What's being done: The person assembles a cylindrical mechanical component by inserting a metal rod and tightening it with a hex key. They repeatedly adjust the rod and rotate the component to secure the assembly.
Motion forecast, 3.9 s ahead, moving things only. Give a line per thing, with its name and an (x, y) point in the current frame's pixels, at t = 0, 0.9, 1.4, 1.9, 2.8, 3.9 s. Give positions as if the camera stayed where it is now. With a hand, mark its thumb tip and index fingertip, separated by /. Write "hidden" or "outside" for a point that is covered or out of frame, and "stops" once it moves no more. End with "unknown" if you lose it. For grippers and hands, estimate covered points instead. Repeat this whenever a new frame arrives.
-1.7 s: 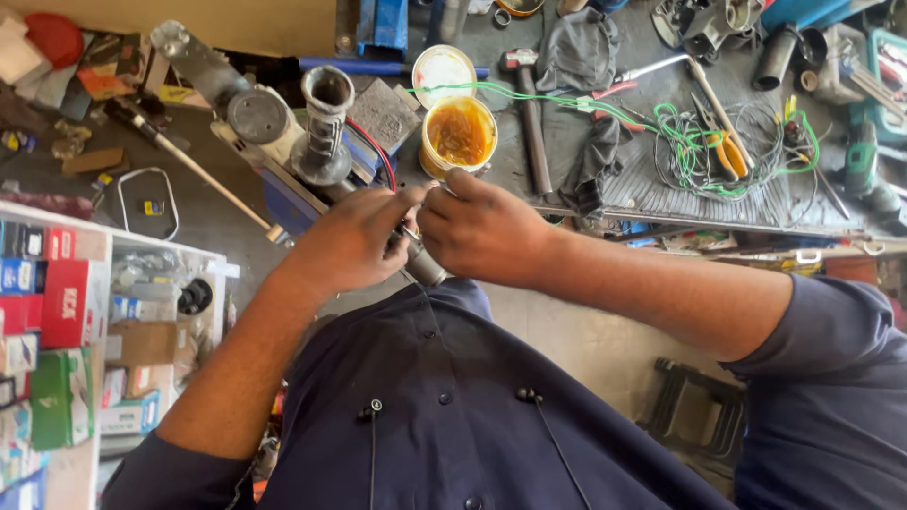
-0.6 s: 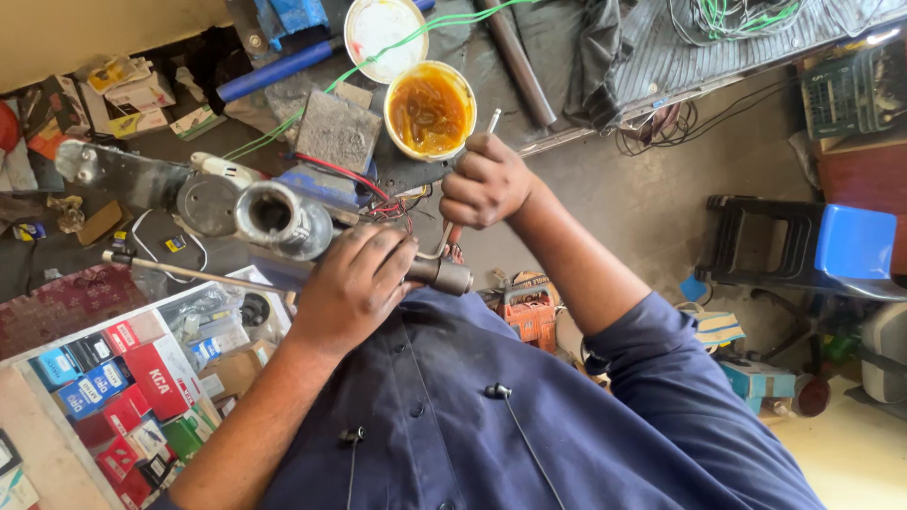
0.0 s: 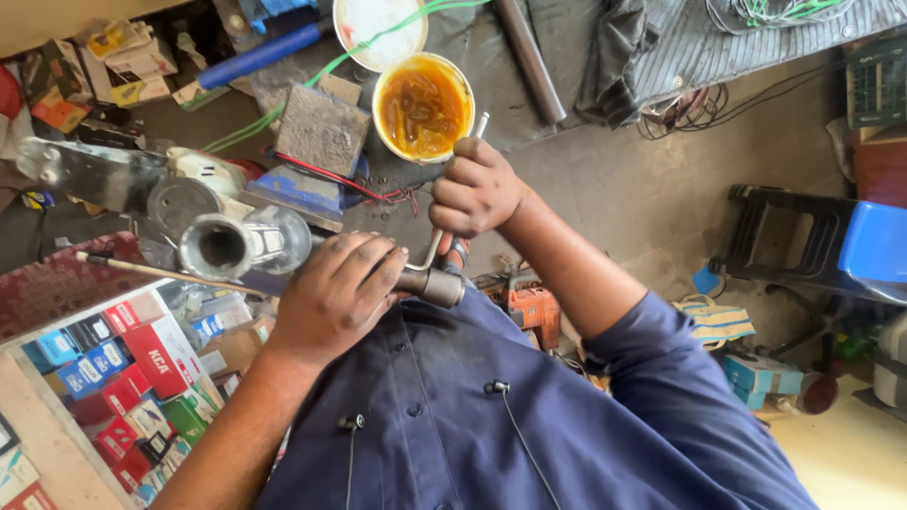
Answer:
silver L-shaped hex key: (455, 197) (452, 184) (454, 182) (453, 183) (453, 178) (451, 173)
yellow grease tub: (424, 109) (433, 89) (437, 100) stops
round white tub lid: (380, 25) (380, 25) (380, 25) outside (437, 93) (435, 109)
left hand: (392, 293)/(402, 249) (425, 260)/(407, 258) (435, 248)/(410, 262) (435, 248)/(411, 264) (433, 244)/(408, 263) (432, 241)/(411, 246)
right hand: (434, 216)/(445, 205) (418, 144)/(460, 43) outside (452, 29)/(449, 3) (476, 158)/(431, 85) (501, 148)/(469, 125)

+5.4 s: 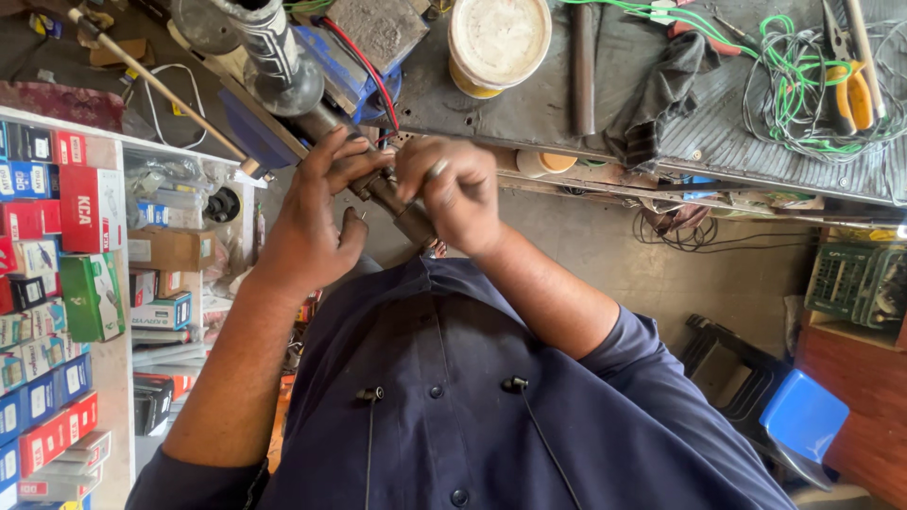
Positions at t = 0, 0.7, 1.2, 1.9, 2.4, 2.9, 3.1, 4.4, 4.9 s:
silver L-shaped hex key: (421, 176) (392, 232) (376, 253) (369, 265) (360, 246) hidden hidden hidden (424, 190)
left hand: (358, 212)/(343, 132) (350, 215)/(352, 134) (368, 221)/(399, 115) (373, 212)/(413, 122) (383, 212)/(424, 190) (439, 270)/(431, 253) (431, 266)/(429, 255) (494, 206)/(520, 157) (370, 235)/(393, 193)
right hand: (435, 184)/(409, 196) (395, 258)/(381, 248) (348, 314)/(381, 267) (319, 343)/(373, 274) (247, 292)/(311, 251) (290, 208)/(305, 238) (303, 195)/(313, 226) (452, 20)/(462, 64) (436, 199)/(413, 175)

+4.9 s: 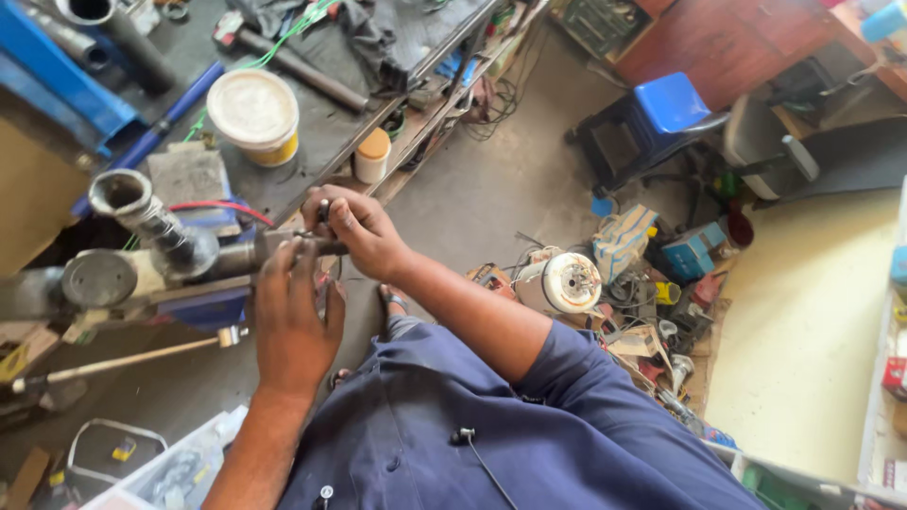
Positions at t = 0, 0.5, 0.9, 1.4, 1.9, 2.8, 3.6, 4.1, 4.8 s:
silver L-shaped hex key: (327, 220) (358, 234) (357, 322) (346, 321) (338, 313) (350, 337) (350, 329) (348, 291) hidden
left hand: (336, 282)/(316, 242) (338, 290)/(347, 277) (327, 281)/(338, 273) (327, 285)/(323, 275) (320, 288)/(320, 280) (370, 344)/(335, 333) (363, 338)/(350, 302) (399, 258)/(387, 253) (304, 118)/(280, 126)
right hand: (337, 210)/(313, 226) (372, 211)/(361, 234) (386, 349)/(356, 363) (380, 352)/(358, 370) (367, 356)/(348, 362) (361, 323)/(338, 326) (350, 273)/(338, 270) (344, 271)/(339, 262) (321, 237)/(303, 215)

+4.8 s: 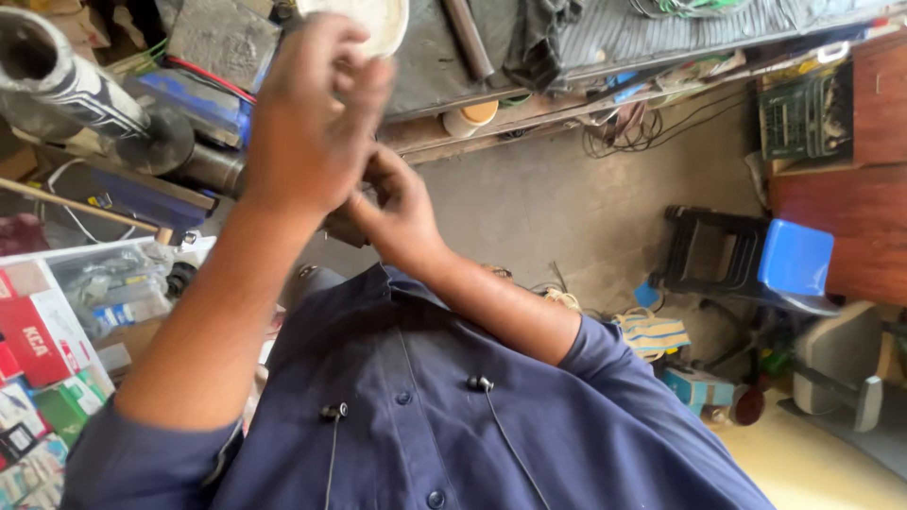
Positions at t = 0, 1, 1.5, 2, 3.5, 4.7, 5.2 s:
silver L-shaped hex key: hidden (342, 279) (337, 251) (339, 246) (333, 261) (319, 295) (341, 272)
left hand: (386, 71)/(359, 55) (349, 270)/(363, 266) (336, 240)/(352, 237) (344, 233)/(354, 236) (341, 246)/(347, 249) (316, 316)/(314, 290) (337, 364)/(331, 355)
right hand: (340, 187)/(340, 149) (350, 305)/(369, 275) (337, 276)/(335, 269) (332, 269)/(330, 259) (315, 300)/(313, 298) (308, 346)/(301, 334) (342, 308)/(320, 296)

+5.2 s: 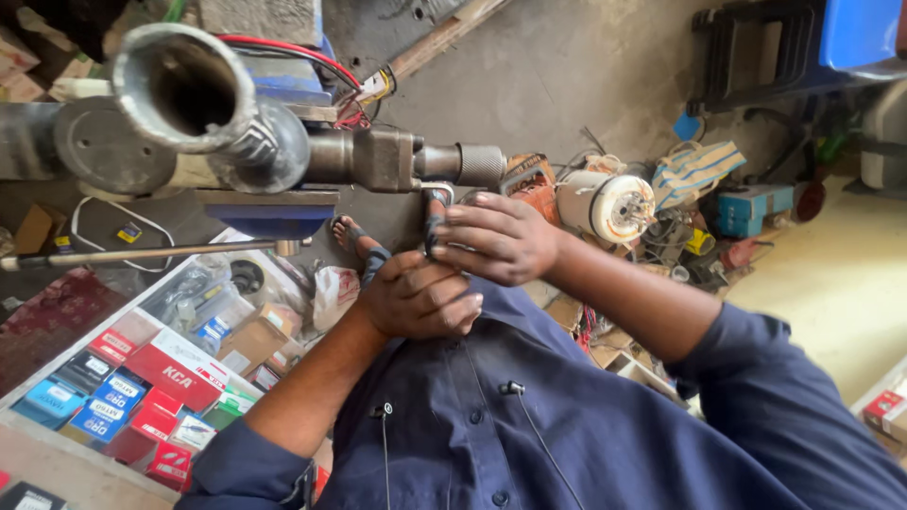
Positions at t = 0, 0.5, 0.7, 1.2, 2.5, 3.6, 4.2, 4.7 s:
silver L-shaped hex key: (448, 220) (451, 243) (453, 251) (449, 250) (453, 250) (438, 270) (465, 229) (467, 186)
left hand: (475, 307)/(473, 302) (492, 324)/(504, 335) (501, 326)/(514, 336) (506, 333)/(513, 333) (533, 362)/(501, 346) (445, 297)/(430, 252) (421, 285)/(399, 241) (388, 182)/(387, 171)
right hand: (467, 255)/(443, 251) (448, 262)/(430, 256) (433, 266)/(425, 261) (410, 269)/(410, 267) (413, 283)/(412, 273) (458, 218)/(420, 221) (492, 179)/(477, 193) (456, 190)/(454, 178)

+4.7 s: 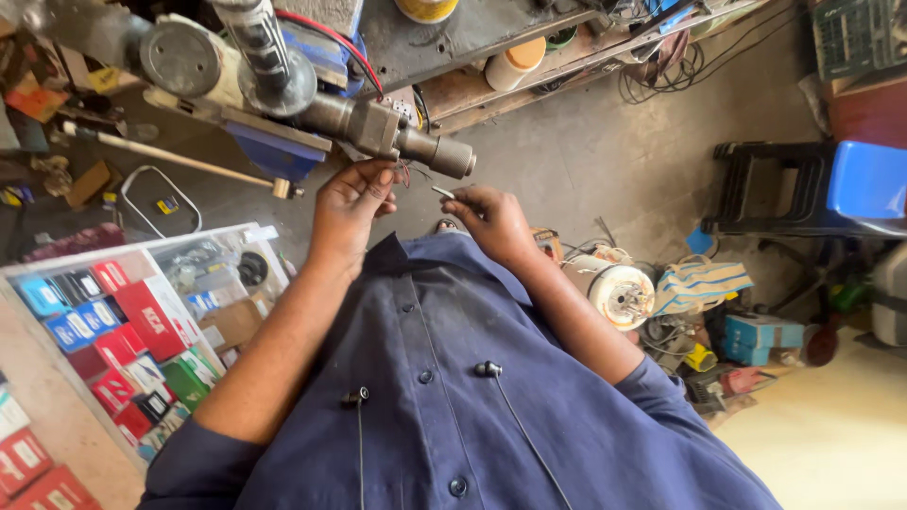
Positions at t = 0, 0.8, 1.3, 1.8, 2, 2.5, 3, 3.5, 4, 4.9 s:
silver L-shaped hex key: (459, 207) (453, 130) (439, 108) (445, 130) (434, 136) (424, 124) (419, 159) (418, 166) (407, 174) (399, 224)
left hand: (388, 179)/(391, 171) (407, 182)/(395, 162) (405, 180)/(388, 165) (406, 183)/(385, 165) (404, 182)/(382, 165) (397, 182)/(378, 171) (428, 184)/(407, 154) (442, 151)/(436, 123) (427, 164)/(427, 144) (400, 261)/(406, 254)
right hand: (449, 206)/(450, 198) (439, 171)/(421, 152) (433, 161)/(406, 144) (432, 162)/(407, 147) (430, 157)/(405, 147) (425, 148)/(406, 137) (427, 166)/(416, 145) (434, 176)/(408, 147) (426, 185)/(408, 153) (422, 161)/(409, 176)

